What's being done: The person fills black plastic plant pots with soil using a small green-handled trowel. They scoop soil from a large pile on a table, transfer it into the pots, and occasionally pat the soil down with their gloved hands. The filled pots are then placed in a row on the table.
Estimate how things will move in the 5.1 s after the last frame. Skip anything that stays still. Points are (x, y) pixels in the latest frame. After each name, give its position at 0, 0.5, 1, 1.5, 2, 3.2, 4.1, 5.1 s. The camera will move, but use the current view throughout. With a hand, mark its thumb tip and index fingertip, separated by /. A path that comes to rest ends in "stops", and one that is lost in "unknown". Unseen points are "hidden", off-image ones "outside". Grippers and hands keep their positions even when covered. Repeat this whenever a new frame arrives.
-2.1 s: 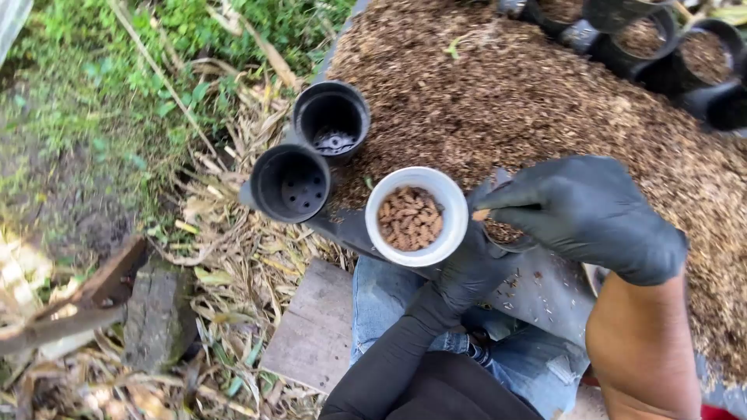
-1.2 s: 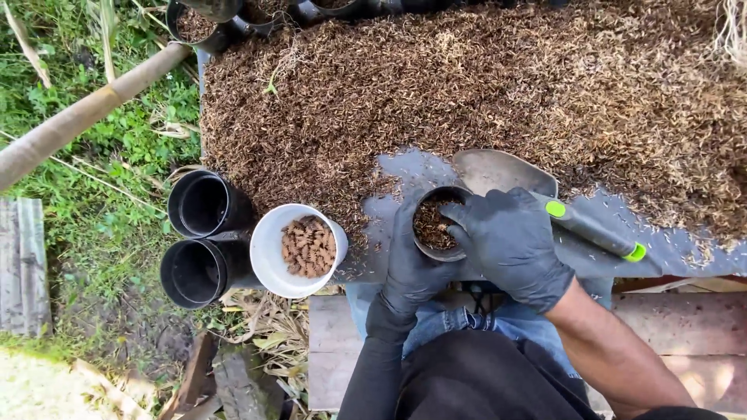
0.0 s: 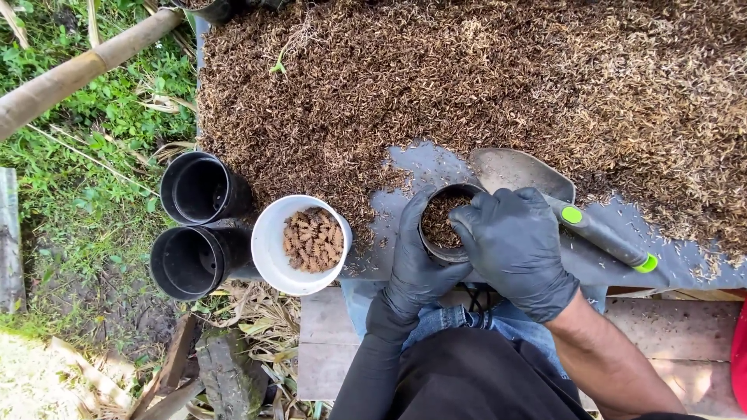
left hand: (477, 252)/(427, 197) (475, 250)/(424, 194) (474, 245)/(425, 191) (436, 221)/(438, 210) (446, 225)/(449, 214) (426, 215)/(427, 205) (430, 220)/(430, 204) (429, 223)/(431, 214)
right hand: (470, 222)/(481, 225) (454, 218)/(461, 222) (451, 219)/(454, 225) (470, 210)/(470, 208) (471, 212)/(471, 207) (447, 215)/(451, 211) (453, 216)/(449, 216) (459, 227)/(447, 219)

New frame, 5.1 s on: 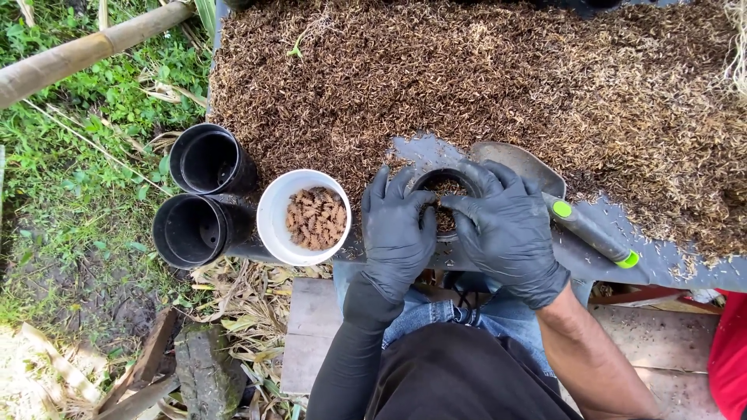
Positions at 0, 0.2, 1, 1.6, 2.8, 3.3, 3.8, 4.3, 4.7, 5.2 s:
left hand: (429, 212)/(432, 203) (427, 210)/(432, 203) (415, 205)/(431, 185) (410, 207)/(429, 196) (409, 209)/(432, 197) (411, 212)/(433, 203) (412, 209)/(427, 203) (411, 211)/(426, 201) (412, 211)/(427, 199) (413, 214)/(422, 205)
right hand: (459, 214)/(447, 206) (461, 217)/(445, 208) (461, 214)/(442, 203) (443, 213)/(424, 199) (453, 219)/(437, 199) (455, 222)/(435, 207) stops

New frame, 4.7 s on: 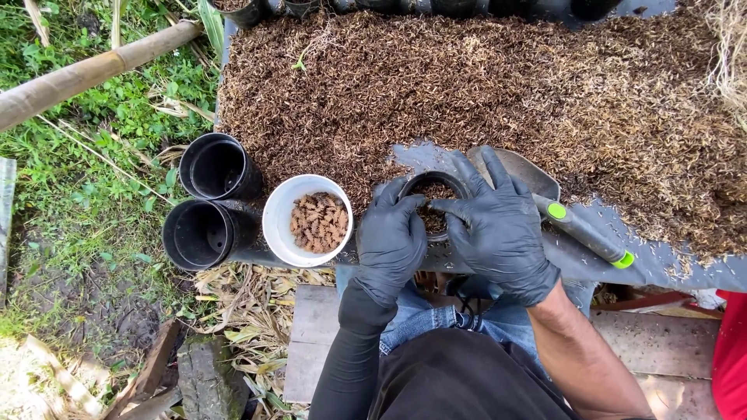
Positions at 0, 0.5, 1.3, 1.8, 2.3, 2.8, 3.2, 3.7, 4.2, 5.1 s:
left hand: (412, 214)/(425, 202) (413, 217)/(421, 208) (423, 208)/(427, 198) (426, 209)/(423, 205) (428, 213)/(430, 205) (425, 207)/(429, 201) (428, 204)/(427, 200) (421, 202)/(421, 201) (421, 206)/(424, 202) (426, 203)/(429, 196)
right hand: (452, 218)/(433, 208) (449, 222)/(429, 210) (456, 205)/(451, 166) (503, 209)/(503, 181) (528, 219)/(531, 196) (550, 224)/(565, 191) stops

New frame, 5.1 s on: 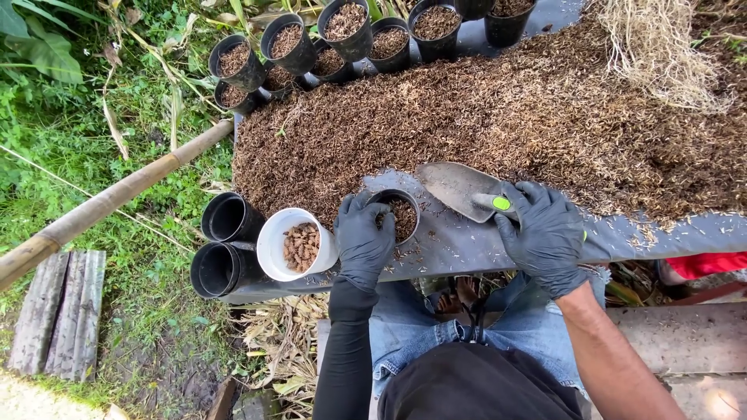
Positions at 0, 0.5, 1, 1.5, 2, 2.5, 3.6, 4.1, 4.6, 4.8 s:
green-handled trowel: (496, 202) (496, 202) (496, 202) (499, 201) (551, 184) (525, 208) (477, 220) (458, 220) (442, 217) (445, 218)
left hand: (389, 218)/(390, 212) (393, 220)/(393, 215) (393, 215)/(394, 213) (389, 211)/(379, 200) (371, 232)/(345, 206) (363, 232)/(350, 210) (359, 241)/(348, 221) (359, 240)/(351, 219) stops
right hand: (500, 218)/(505, 187) (501, 218)/(506, 187) (502, 217)/(506, 186) (504, 219)/(508, 187) (555, 199)/(556, 172) (532, 230)/(559, 232) (511, 229)/(512, 204) (491, 228)/(504, 198) (469, 223)/(502, 197) (470, 217)/(507, 206)

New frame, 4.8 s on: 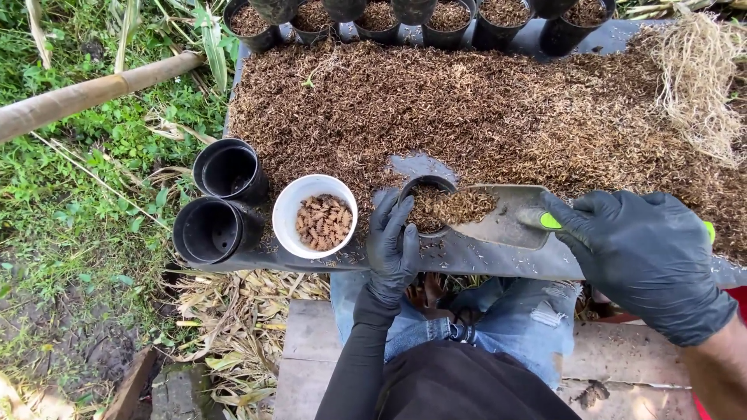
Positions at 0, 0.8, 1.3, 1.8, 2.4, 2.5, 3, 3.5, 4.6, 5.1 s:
green-handled trowel: (549, 220) (564, 223) (548, 216) (541, 204) (579, 198) (612, 196) (559, 208) (565, 209) (549, 219) (537, 193)
left hand: (409, 224)/(409, 199) (433, 228)/(432, 198) (438, 226)/(438, 205) (440, 228)/(434, 203) (455, 245)/(394, 176) (454, 243)/(401, 175) (449, 237)/(394, 176) (443, 237)/(396, 182) (437, 239)/(415, 189) (428, 234)/(391, 186)
right hand: (543, 221)/(579, 217) (559, 222)/(616, 239) (546, 204)/(606, 241) (534, 196)/(595, 230) (615, 192)/(596, 146) (614, 186)/(671, 225) (552, 218)/(555, 191) (565, 220)/(571, 194) (603, 207)/(554, 188) (556, 185)/(554, 184)

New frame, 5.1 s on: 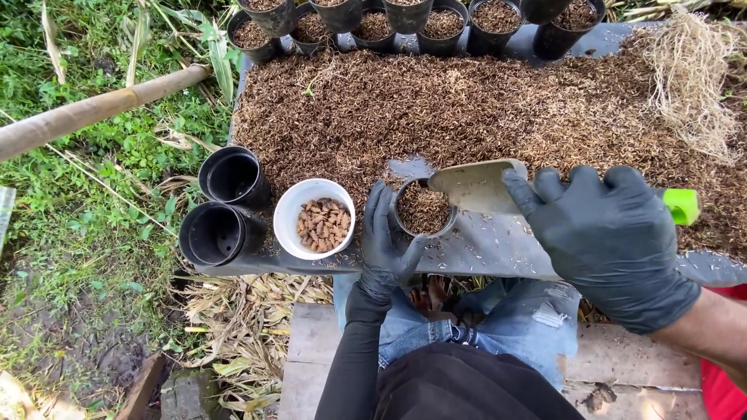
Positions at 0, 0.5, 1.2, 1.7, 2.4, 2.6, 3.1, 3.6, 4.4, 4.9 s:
green-handled trowel: (525, 192) (481, 181) (527, 194) (508, 198) (594, 233) (560, 231) (524, 197) (522, 213) (534, 210) (569, 196)
left hand: (424, 235)/(387, 189) (420, 232)/(391, 192) (433, 241)/(423, 215) (426, 230)/(412, 216) (440, 247)/(438, 221) (438, 248)/(429, 209) (428, 236)/(409, 209) (427, 237)/(408, 197) (432, 240)/(430, 220) (443, 248)/(439, 220)
right hand: (542, 184)/(541, 183) (487, 180)/(503, 180) (548, 192)/(555, 198) (531, 191)/(538, 200) (593, 245)/(629, 250) (553, 243)/(584, 242) (532, 217)/(533, 191) (555, 213)/(527, 188) (563, 204)/(548, 202) (564, 197)/(605, 190)

